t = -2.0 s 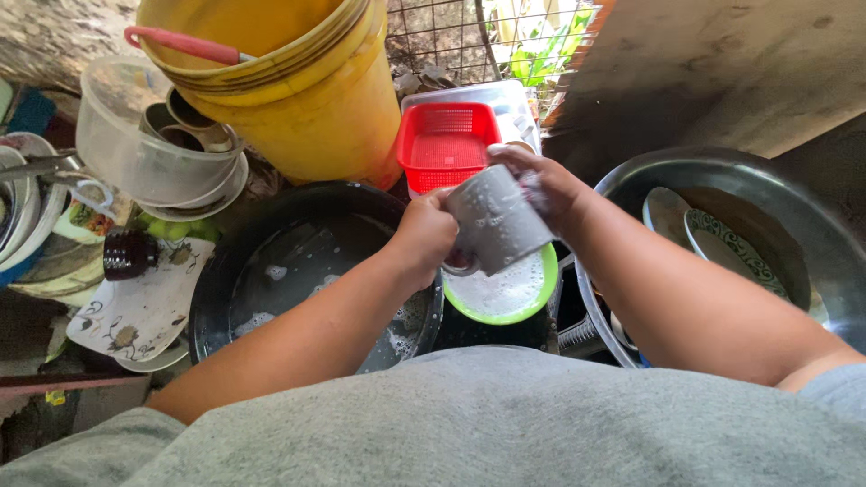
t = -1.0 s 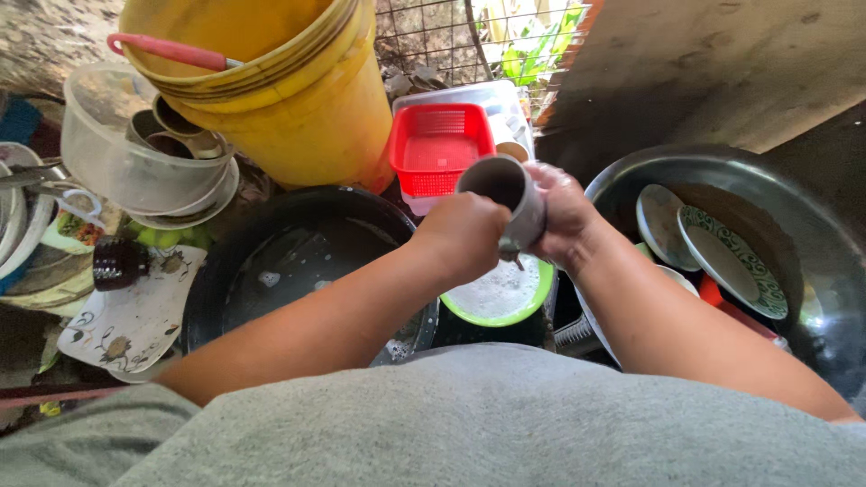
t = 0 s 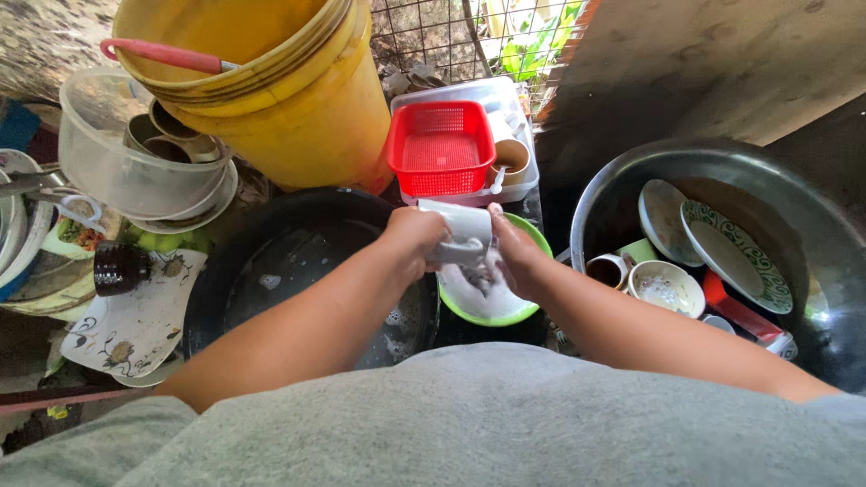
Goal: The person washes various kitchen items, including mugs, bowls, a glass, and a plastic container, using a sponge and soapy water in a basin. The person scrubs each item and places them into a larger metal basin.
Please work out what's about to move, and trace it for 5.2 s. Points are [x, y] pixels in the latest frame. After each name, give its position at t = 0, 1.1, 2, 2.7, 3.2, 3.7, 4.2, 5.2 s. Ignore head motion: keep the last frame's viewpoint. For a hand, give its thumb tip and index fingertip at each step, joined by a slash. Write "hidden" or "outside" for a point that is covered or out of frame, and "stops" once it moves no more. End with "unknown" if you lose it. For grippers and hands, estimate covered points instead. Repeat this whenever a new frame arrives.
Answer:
grey metal mug: [456, 233] [661, 239] [619, 197] [607, 224] stops
left hand: [449, 230]/[451, 222] [662, 233]/[656, 231] [646, 201]/[639, 202] unknown
right hand: [494, 206]/[474, 214] [662, 251]/[660, 245] [609, 206]/[612, 201] [718, 230]/[698, 206] [578, 291]/[576, 290] [485, 300]/[459, 268] [486, 297]/[468, 270] [473, 278]/[458, 248]

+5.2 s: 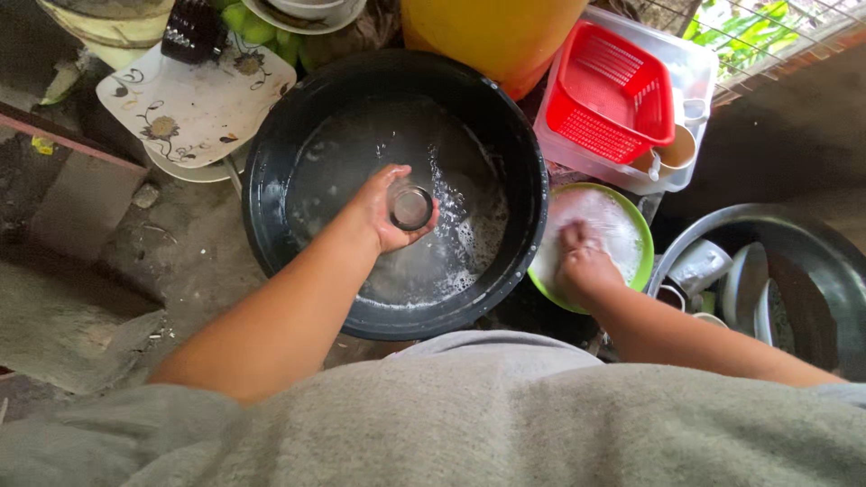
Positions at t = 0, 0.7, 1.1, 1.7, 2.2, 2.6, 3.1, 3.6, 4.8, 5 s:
clear drinking glass: [410, 207] [433, 216] [560, 219] [606, 237] [571, 216] [586, 197] [611, 203] [598, 218] [566, 282] [571, 275]
soapy sponge: hidden hidden [614, 207] [648, 217] [677, 227] [657, 215] [614, 252] hidden [647, 218] [607, 229]
left hand: [407, 166]/[416, 184] [449, 253]/[437, 226] [519, 255]/[532, 208] [570, 266]/[601, 203] [552, 163]/[573, 186] [575, 118]/[588, 138] [608, 121]/[611, 132] [586, 140]/[585, 150] [601, 277]/[583, 299] [608, 266]/[586, 291]
right hand: [567, 260]/[566, 223] [589, 263]/[596, 242] [619, 236]/[617, 218] [636, 216]/[618, 208] [661, 221]/[680, 200] [632, 252]/[598, 210] [600, 251]/[592, 196] [623, 283]/[598, 223] [638, 206]/[635, 217] [602, 236]/[612, 229]

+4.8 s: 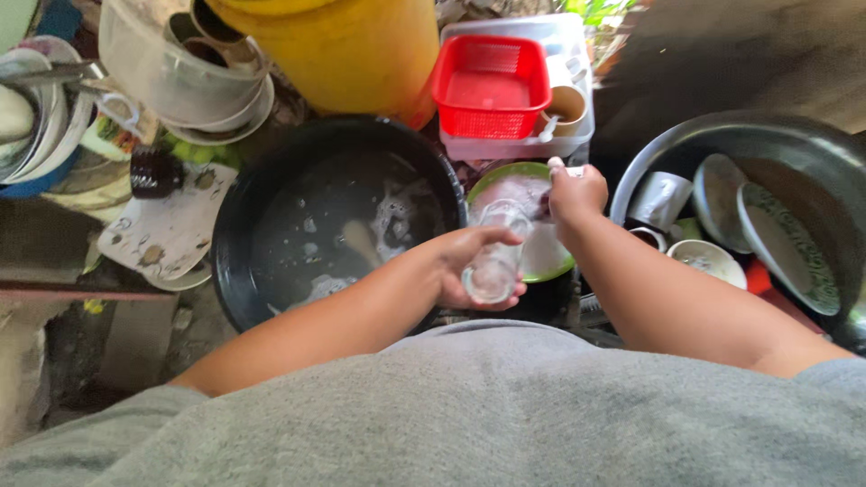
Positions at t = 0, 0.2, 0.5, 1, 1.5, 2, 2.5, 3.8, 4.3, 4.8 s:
clear drinking glass: [495, 253] [500, 245] [499, 246] [522, 279] [518, 242] [500, 232] [483, 216] [523, 247] [520, 217] [510, 261]
soapy sponge: [564, 170] [542, 192] [537, 195] [487, 197] [559, 155] [540, 145] [525, 209] [537, 156] [538, 146] [506, 151]
left hand: [519, 238]/[519, 263] [523, 226]/[522, 255] [529, 241]/[518, 255] [545, 278]/[508, 245] [537, 243]/[537, 248] [522, 217]/[522, 229] [462, 165]/[508, 204] [542, 270]/[509, 217] [546, 233]/[510, 200] [554, 225]/[540, 207]
right hand: [550, 163]/[556, 173] [539, 201]/[547, 191] [536, 209]/[525, 191] [487, 206]/[509, 176] [533, 157]/[538, 149] [516, 147]/[524, 144] [539, 227]/[521, 203] [527, 167]/[541, 156] [534, 140]/[532, 146] [507, 154]/[521, 163]

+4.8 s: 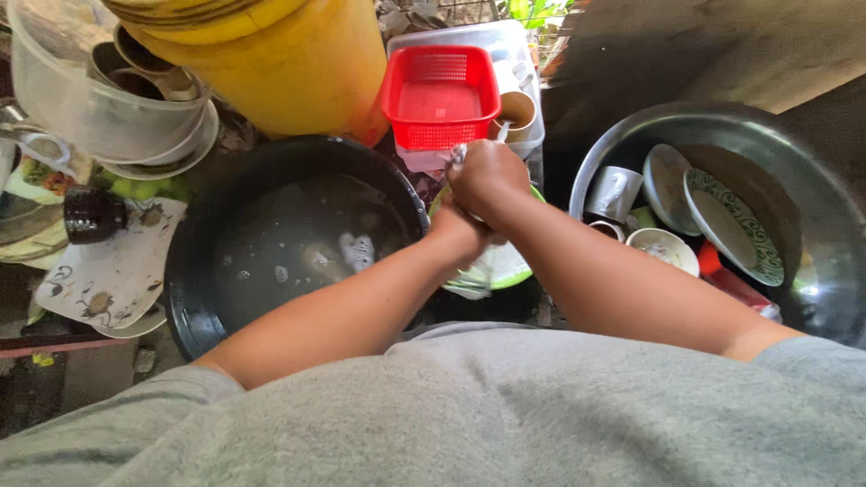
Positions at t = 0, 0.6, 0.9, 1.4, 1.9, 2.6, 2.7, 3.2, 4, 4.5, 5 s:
clear drinking glass: [472, 264] [442, 225] [425, 211] [480, 214] [461, 196] [515, 166] [508, 178] [502, 128] [469, 159] [455, 178] [477, 208]
soapy sponge: [459, 157] [498, 196] [494, 186] [471, 137] [469, 191] [570, 106] [546, 117] [470, 214] [479, 117] [433, 220] [516, 117]
left hand: [510, 224]/[497, 208] [453, 213]/[455, 184] [409, 155]/[453, 174] [434, 146]/[489, 151] [444, 129]/[478, 147] [455, 155]/[484, 164] [462, 155]/[496, 164] [412, 150]/[479, 146] [443, 141]/[471, 147] [445, 124]/[488, 153] [485, 179]/[503, 179]
right hand: [460, 160]/[475, 167] [494, 231]/[488, 202] [488, 192]/[480, 185] [461, 141]/[471, 116] [451, 199]/[453, 165] [555, 98]/[553, 106] [533, 107]/[544, 114] [458, 216]/[443, 187] [457, 139]/[462, 105] [410, 242]/[397, 220] [497, 112]/[501, 124]

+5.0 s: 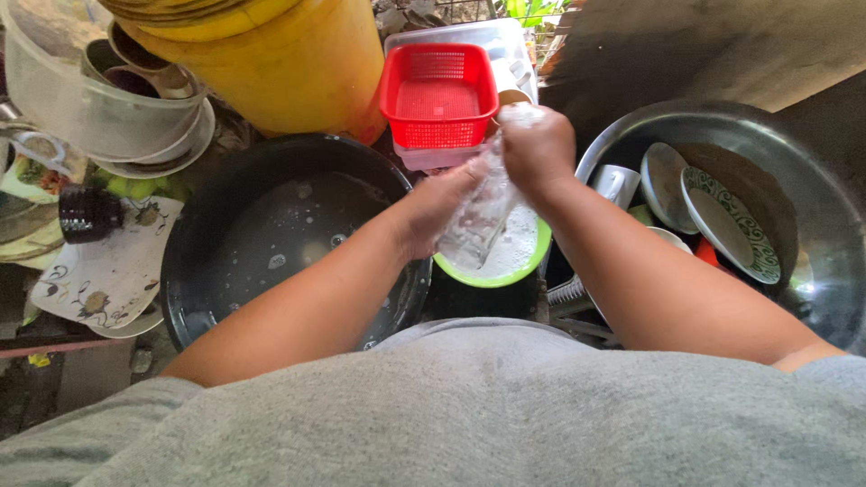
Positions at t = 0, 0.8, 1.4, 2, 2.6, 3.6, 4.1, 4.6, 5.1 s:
clear drinking glass: [483, 206] [447, 170] [510, 209] [566, 208] [730, 277] [748, 340] hidden hidden hidden
soapy sponge: [518, 118] [490, 157] [543, 176] [578, 237] hidden [614, 215] hidden hidden hidden
cream rice paddle: hidden hidden hidden hidden hidden hidden [324, 256] [335, 264] [348, 273]
left hand: [488, 178]/[505, 179] [439, 219]/[429, 167] [463, 229]/[485, 178] [524, 162]/[514, 178] [633, 229]/[626, 233] [559, 192]/[558, 191] [341, 271]/[301, 257] [350, 292]/[342, 269] [336, 298]/[323, 308]
right hand: [499, 113]/[503, 125] [466, 173]/[462, 162] [528, 160]/[513, 172] [591, 218]/[569, 204] [733, 303]/[726, 299] [618, 222]/[625, 203] [471, 240]/[472, 217] [468, 259]/[467, 230] [466, 255]/[467, 227]

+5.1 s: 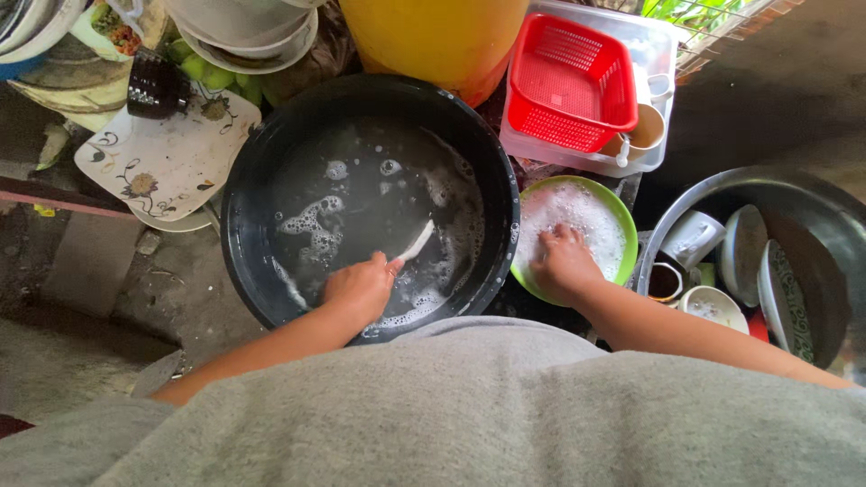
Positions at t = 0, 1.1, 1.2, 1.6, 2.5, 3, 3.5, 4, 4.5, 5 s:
red plastic basket: [571, 82] [564, 109] [537, 124] [381, 172] [371, 221] [388, 233] [414, 212] stops
tan mug: [641, 130] [641, 130] [641, 130] [632, 129] [613, 140] [435, 214] [410, 221] [410, 197] [416, 188] [394, 189]
white mug with blue interior: [649, 89] [649, 89] [649, 89] [649, 89] [649, 89] [649, 89] [649, 89] [630, 110] [625, 91] [458, 221]
small white plastic spoon: [624, 150] hidden hidden [622, 150] [509, 192] [442, 218] hidden hidden hidden hidden
left hand: [397, 266]/[379, 272] [510, 134]/[494, 120] [491, 149]/[492, 128] [326, 181]/[341, 154] [323, 224]/[311, 208] [341, 242]/[338, 223] [380, 238]/[378, 189] [465, 213]/[479, 184] [475, 201]/[485, 178] [443, 162]/[468, 186]
right hand: [537, 263]/[544, 235] [575, 202]/[572, 200] [581, 214]/[576, 211] [645, 139]/[649, 130] [610, 146]/[627, 135] [447, 236]/[439, 224] [444, 220]/[437, 210] [638, 111]/[636, 109] [649, 93]/[629, 84] [470, 193]/[454, 191]

